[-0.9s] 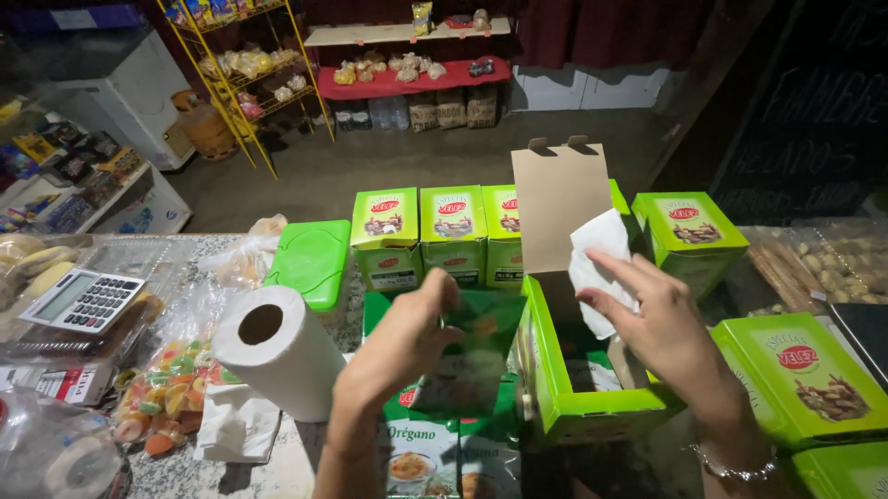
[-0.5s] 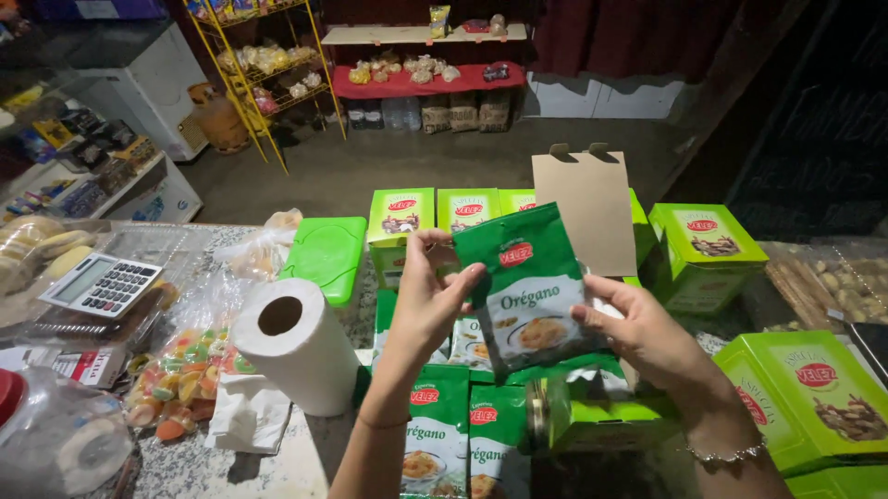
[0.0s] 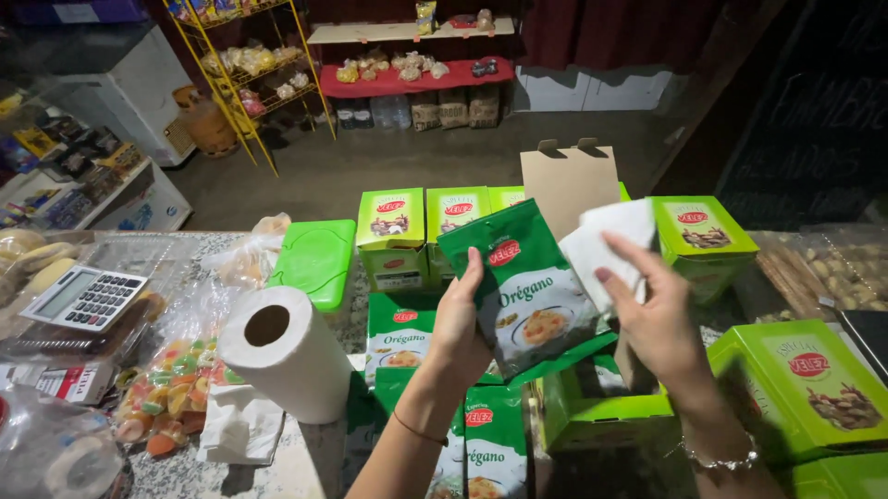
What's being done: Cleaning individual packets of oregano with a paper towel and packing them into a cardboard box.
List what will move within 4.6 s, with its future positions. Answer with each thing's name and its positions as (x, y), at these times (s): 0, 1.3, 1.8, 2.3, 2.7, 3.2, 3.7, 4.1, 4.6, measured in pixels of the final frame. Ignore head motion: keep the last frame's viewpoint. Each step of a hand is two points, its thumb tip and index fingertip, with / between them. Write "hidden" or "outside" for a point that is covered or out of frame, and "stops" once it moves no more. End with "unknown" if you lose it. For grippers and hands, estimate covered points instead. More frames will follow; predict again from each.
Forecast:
green oregano packet: (524, 292) (519, 308) (548, 328) (526, 316) (563, 318) (553, 313) (548, 309) (528, 302) (516, 276)
folded white paper towel: (610, 249) (570, 257) (600, 240) (569, 276) (553, 268) (548, 268) (547, 269) (579, 250) (514, 301)
left hand: (475, 251)/(502, 262) (488, 255)/(535, 255) (508, 265)/(569, 277) (481, 256)/(560, 262) (502, 264)/(559, 266) (483, 261)/(547, 249) (478, 259)/(536, 231) (483, 260)/(479, 271) (447, 248)/(511, 257)
right hand: (596, 276)/(601, 238) (514, 375)/(535, 266) (555, 339)/(578, 234) (501, 383)/(534, 272) (509, 402)/(523, 280) (516, 394)/(522, 274) (505, 397)/(517, 276) (531, 349)/(561, 245) (469, 461)/(476, 321)

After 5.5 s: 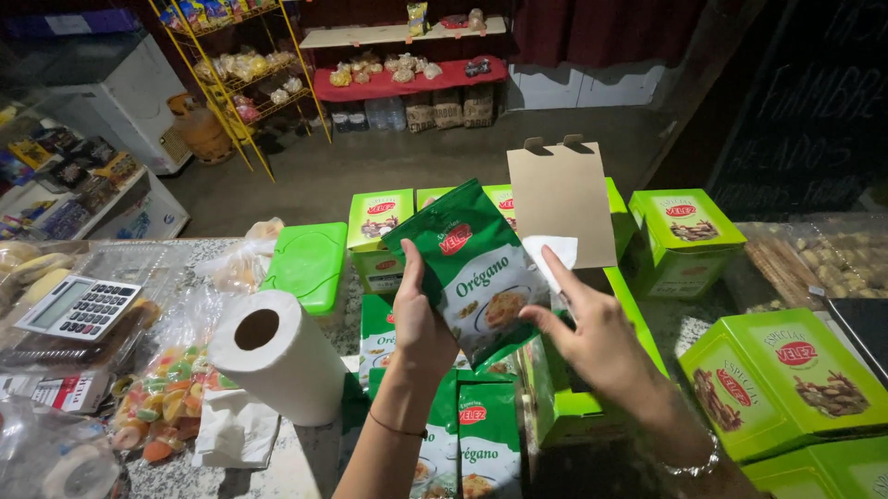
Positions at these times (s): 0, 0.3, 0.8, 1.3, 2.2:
green oregano packet: (475, 274) (488, 264) (480, 248) (465, 243) (473, 246)
folded white paper towel: (552, 263) (576, 289) (546, 262) (521, 301) (582, 264)
left hand: (408, 233)/(476, 231) (467, 248)/(501, 251) (475, 247)/(496, 260) (453, 250)/(492, 242) (460, 253)/(496, 244)
right hand: (520, 315)/(543, 246) (551, 289)/(563, 236) (538, 300)/(506, 275) (520, 358)/(485, 340) (596, 301)/(556, 284)

